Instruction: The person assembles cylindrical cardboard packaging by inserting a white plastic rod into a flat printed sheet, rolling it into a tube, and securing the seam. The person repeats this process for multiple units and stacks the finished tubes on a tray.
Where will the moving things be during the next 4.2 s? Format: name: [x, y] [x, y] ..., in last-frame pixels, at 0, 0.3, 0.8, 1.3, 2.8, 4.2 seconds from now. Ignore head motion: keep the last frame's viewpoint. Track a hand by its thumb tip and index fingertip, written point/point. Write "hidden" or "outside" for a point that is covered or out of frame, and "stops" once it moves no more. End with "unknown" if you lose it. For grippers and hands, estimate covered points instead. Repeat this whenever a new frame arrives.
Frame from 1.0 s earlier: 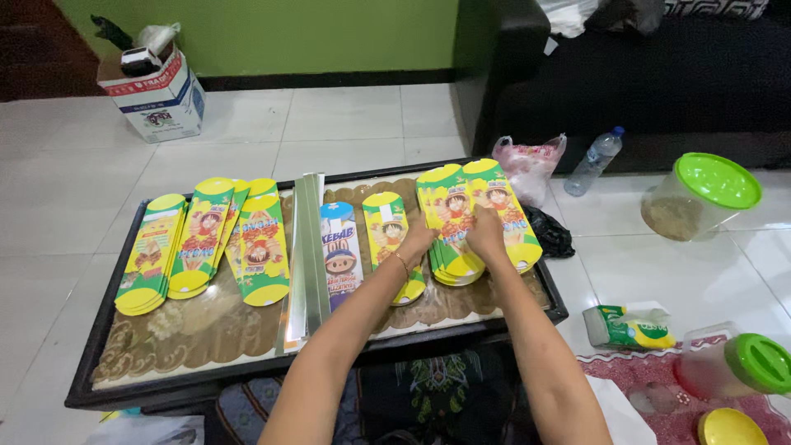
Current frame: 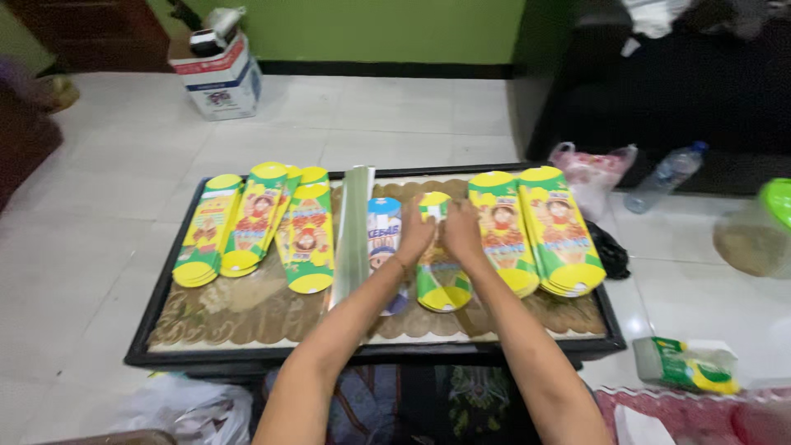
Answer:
stack of yellow-green printed kebab sleeves: [309, 232] [309, 232] [314, 238] [314, 242] [304, 213] [398, 189]
left hand: [432, 216]/[422, 192] [321, 224]/[292, 212] [306, 248]/[278, 246] [310, 245]/[311, 243] [221, 185]/[276, 184] [331, 197]/[342, 194]
right hand: [442, 221]/[448, 199] [348, 238]/[356, 210] [319, 246]/[327, 227] [323, 237]/[338, 215] [329, 217]/[326, 208] [414, 202]/[411, 193]

